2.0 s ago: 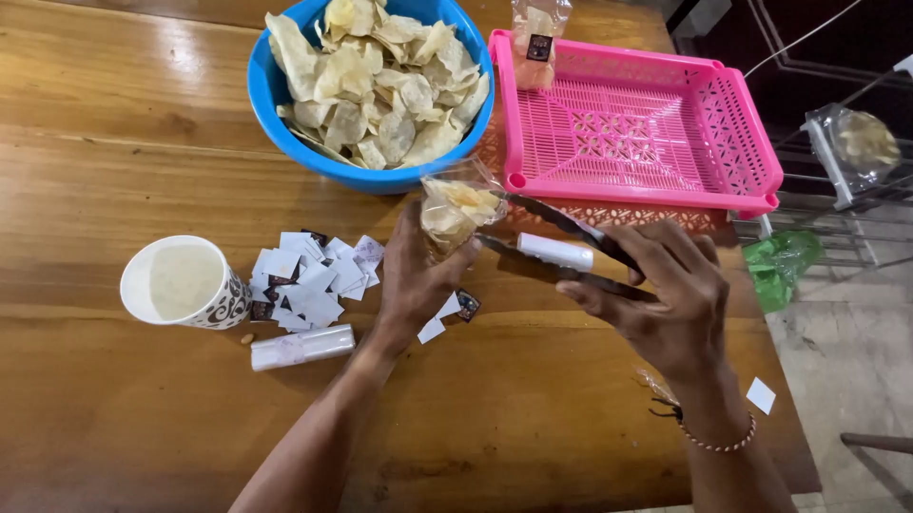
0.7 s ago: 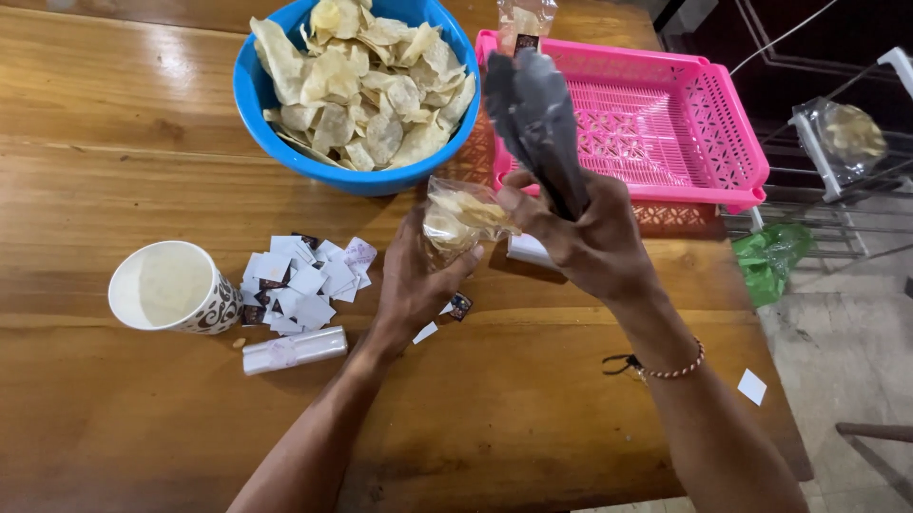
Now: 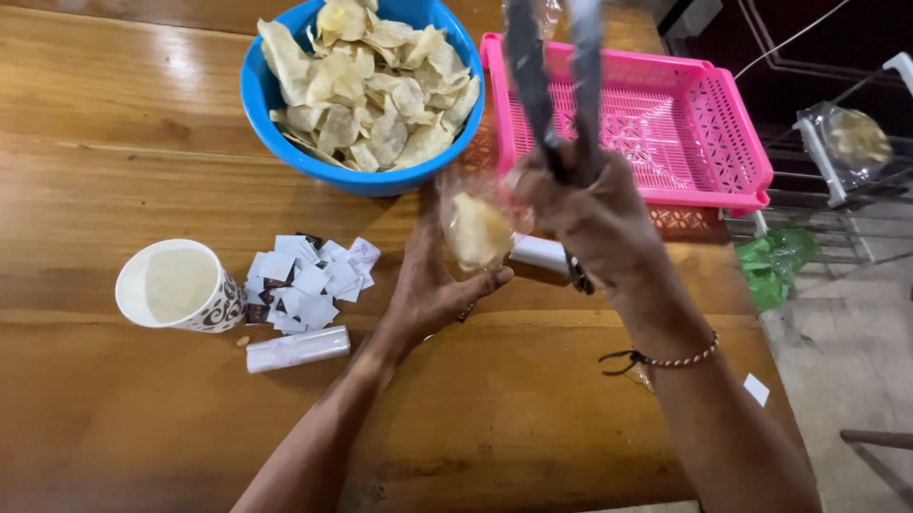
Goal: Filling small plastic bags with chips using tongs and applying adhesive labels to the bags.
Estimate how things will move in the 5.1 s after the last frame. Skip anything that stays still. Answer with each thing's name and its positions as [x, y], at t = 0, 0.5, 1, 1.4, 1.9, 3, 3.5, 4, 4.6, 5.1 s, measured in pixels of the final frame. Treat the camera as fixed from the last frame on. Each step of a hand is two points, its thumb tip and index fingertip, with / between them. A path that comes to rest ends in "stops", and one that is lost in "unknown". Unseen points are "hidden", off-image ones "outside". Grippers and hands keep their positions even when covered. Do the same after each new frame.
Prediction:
metal tongs: [566, 135] [567, 129] [600, 137] [523, 210] [536, 163] [595, 115] [545, 116] [541, 105] [583, 97] [639, 161]
clear unlabeled bag of chips: [476, 228] [474, 229] [473, 245] [482, 270] [489, 251] [509, 240] [499, 236] [498, 238] [491, 231] [483, 221]
small pale chip: hidden hidden hidden hidden hidden hidden hidden hidden [456, 60] [507, 149]
left hand: [510, 277]/[446, 174] [506, 276]/[461, 189] [501, 292]/[498, 260] [497, 310]/[508, 273] [528, 296]/[504, 202] [513, 299]/[517, 250] [508, 290]/[510, 252] [506, 290]/[510, 257] [498, 284]/[501, 247] [498, 282]/[498, 259]
right hand: [515, 184]/[518, 189] [505, 165]/[510, 173] [536, 166]/[530, 172] [521, 244]/[526, 234] [504, 214]/[512, 213] [588, 133]/[597, 140] [494, 150]/[519, 95] [481, 123]/[513, 95] [530, 102]/[563, 121] [616, 188]/[614, 180]

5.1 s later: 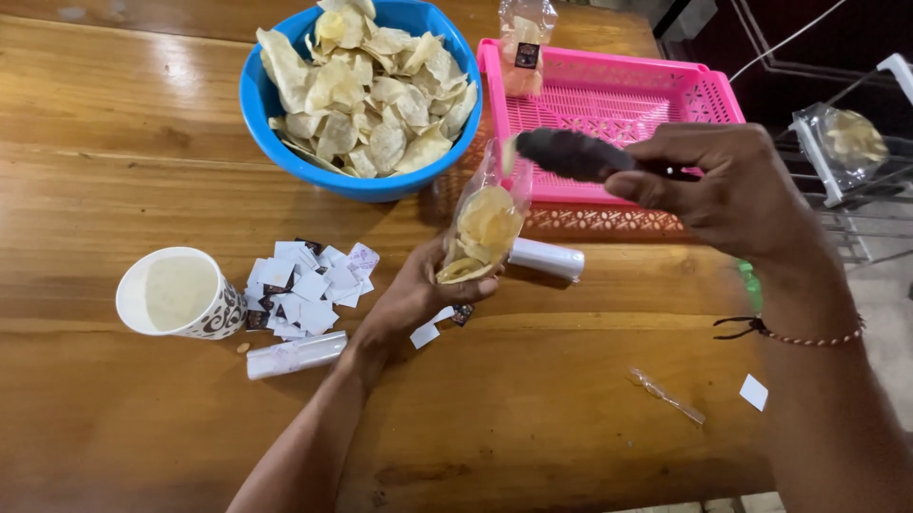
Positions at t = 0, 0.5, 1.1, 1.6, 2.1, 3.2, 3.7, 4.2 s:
metal tongs: [639, 167] [638, 190] [566, 115] [581, 87] [632, 118] [649, 192] [666, 119] [533, 126]
small pale chip: [509, 154] [495, 199] hidden hidden hidden hidden hidden hidden
broad pale chip: hidden hidden hidden [432, 89] [503, 93] [474, 201] [479, 204] [498, 222]
left hand: [500, 285]/[500, 262] [501, 285]/[496, 246] [503, 290]/[504, 241] [500, 289]/[505, 235] [493, 276]/[486, 248] [493, 269]/[481, 219] [497, 278]/[494, 234] [509, 297]/[515, 249]
right hand: [617, 193]/[615, 185] [610, 238]/[609, 185] [516, 157]/[516, 87] [521, 109]/[540, 65] [609, 123]/[629, 158] [618, 234]/[619, 180] [621, 146]/[620, 109] [485, 152]/[497, 95]

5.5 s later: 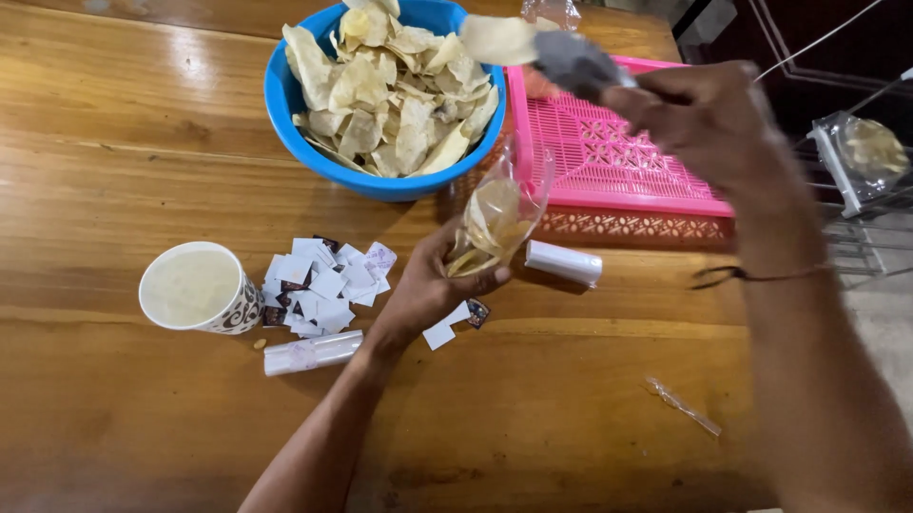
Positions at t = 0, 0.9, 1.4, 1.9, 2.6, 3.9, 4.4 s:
metal tongs: [635, 94] [704, 197] [694, 200] [692, 212] [682, 217] [669, 240] [647, 241]
clear unlabeled bag of chips: [495, 218] [493, 223] [496, 226] [497, 229] [496, 239] [493, 248] [497, 251]
long pale chip: [499, 40] [537, 215] [519, 216] [517, 224] [504, 242] hidden hidden
left hand: [509, 274]/[504, 229] [508, 263]/[488, 218] [507, 260]/[480, 220] [509, 265]/[476, 211] [519, 274]/[500, 216] [488, 214]/[492, 217] [494, 216]/[496, 220]
right hand: [617, 99]/[633, 135] [679, 212]/[666, 210] [648, 209]/[642, 222] [651, 228]/[655, 229] [608, 240]/[633, 226] [595, 265]/[620, 243] [576, 258]/[593, 230]

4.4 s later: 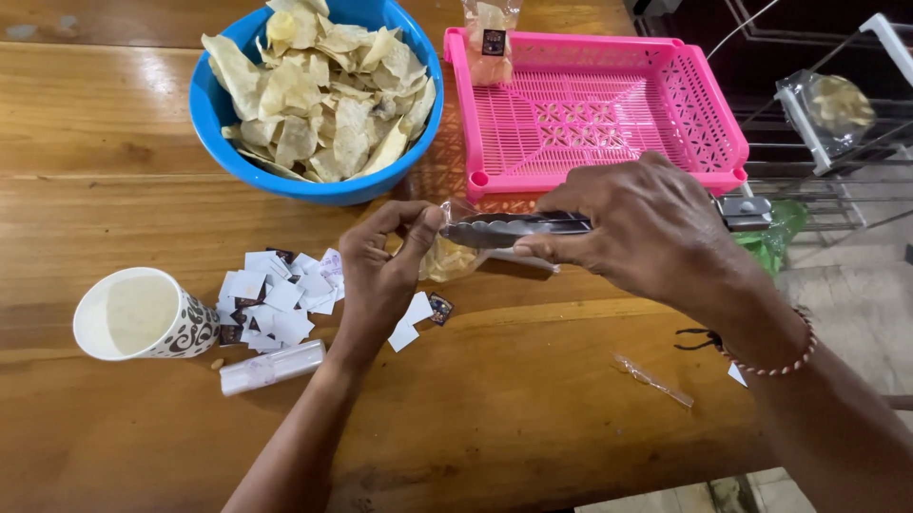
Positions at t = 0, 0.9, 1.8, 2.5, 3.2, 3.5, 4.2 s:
metal tongs: [599, 224] [594, 224] [481, 197] [515, 203] [510, 210] [512, 207] [495, 224]
left hand: [440, 214]/[445, 218] [425, 204]/[432, 223] [428, 238]/[440, 186] [491, 282]/[448, 220] [491, 276]/[449, 218] [472, 261]/[442, 205] [437, 248]/[434, 208]
right hand: [530, 248]/[547, 218] [524, 263]/[553, 230] [485, 240]/[491, 227] [494, 254]/[501, 245] [482, 251]/[503, 248] [496, 247]/[509, 247] [478, 254]/[487, 254]

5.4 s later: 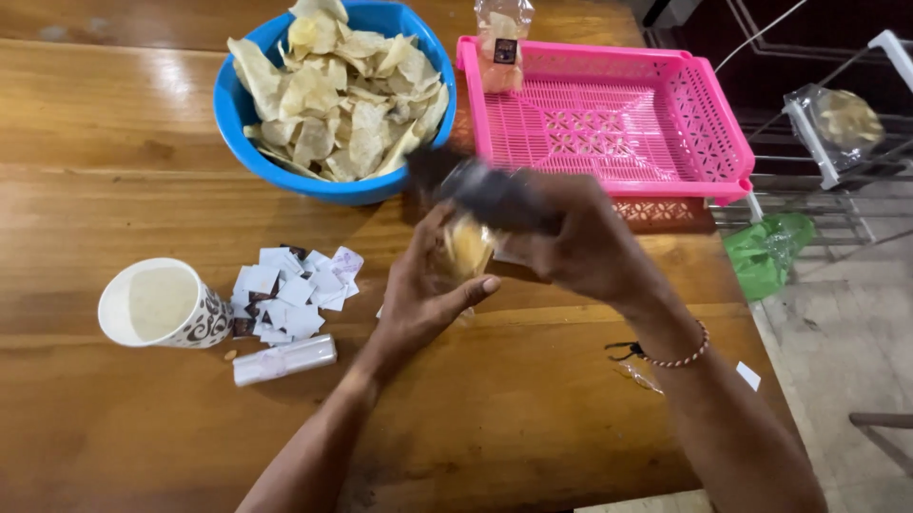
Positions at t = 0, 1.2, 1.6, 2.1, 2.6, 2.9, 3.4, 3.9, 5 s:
metal tongs: [506, 200] [522, 216] [545, 182] [557, 152] [350, 89] [352, 99] [376, 107] stops
clear unlabeled bag of chips: [468, 247] [465, 262] [461, 261] [466, 263] [465, 275] [464, 274] [460, 263] [508, 244] [525, 195]
left hand: [500, 285]/[452, 201] [473, 264]/[473, 230] [457, 249]/[468, 229] [452, 251]/[466, 241] [450, 264]/[474, 244] [448, 264]/[469, 251] [446, 249]/[461, 232] [482, 264]/[470, 219] [501, 289]/[507, 255]
right hand: [496, 250]/[491, 231] [513, 249]/[515, 240] [504, 224]/[524, 225] [521, 171]/[547, 173] [321, 166]/[372, 32] [330, 176]/[364, 31] [543, 109]/[508, 115] [528, 215]/[522, 215] [532, 149]/[524, 151]

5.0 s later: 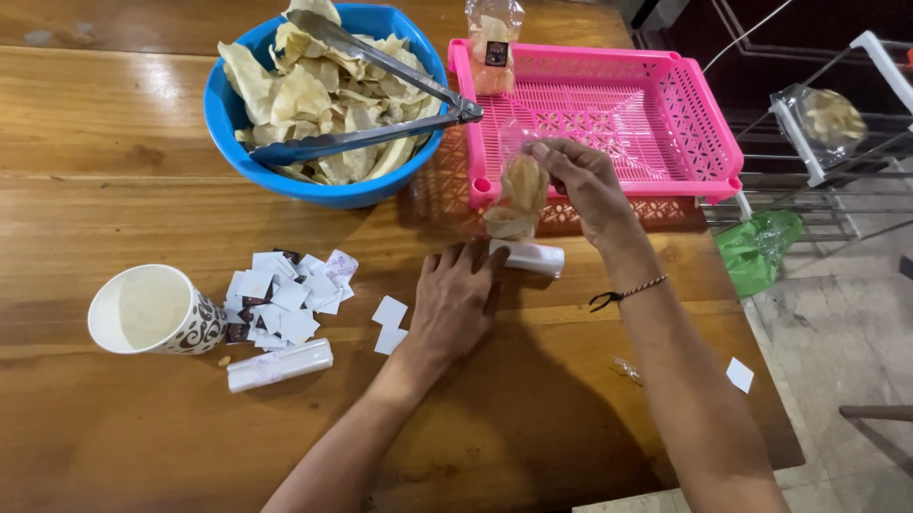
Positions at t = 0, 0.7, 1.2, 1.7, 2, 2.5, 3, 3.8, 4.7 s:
small black label: [434, 301] [434, 301] [434, 301] [434, 301] [434, 301] [434, 301] [434, 301] [433, 308] [434, 434]
left hand: [498, 284]/[504, 250] [505, 286]/[503, 267] [505, 295]/[502, 276] [550, 399]/[518, 420] [493, 410]/[457, 431] [431, 339]/[428, 337] [401, 323]/[417, 298] [409, 324]/[420, 291] [424, 300]/[433, 287]
right hand: [530, 144]/[521, 145] [547, 146]/[535, 145] [580, 175]/[569, 164] [449, 310]/[442, 306] [417, 325]/[428, 284] [433, 317]/[442, 280] [441, 317]/[441, 299] [445, 325]/[450, 311] [441, 485]/[439, 425]

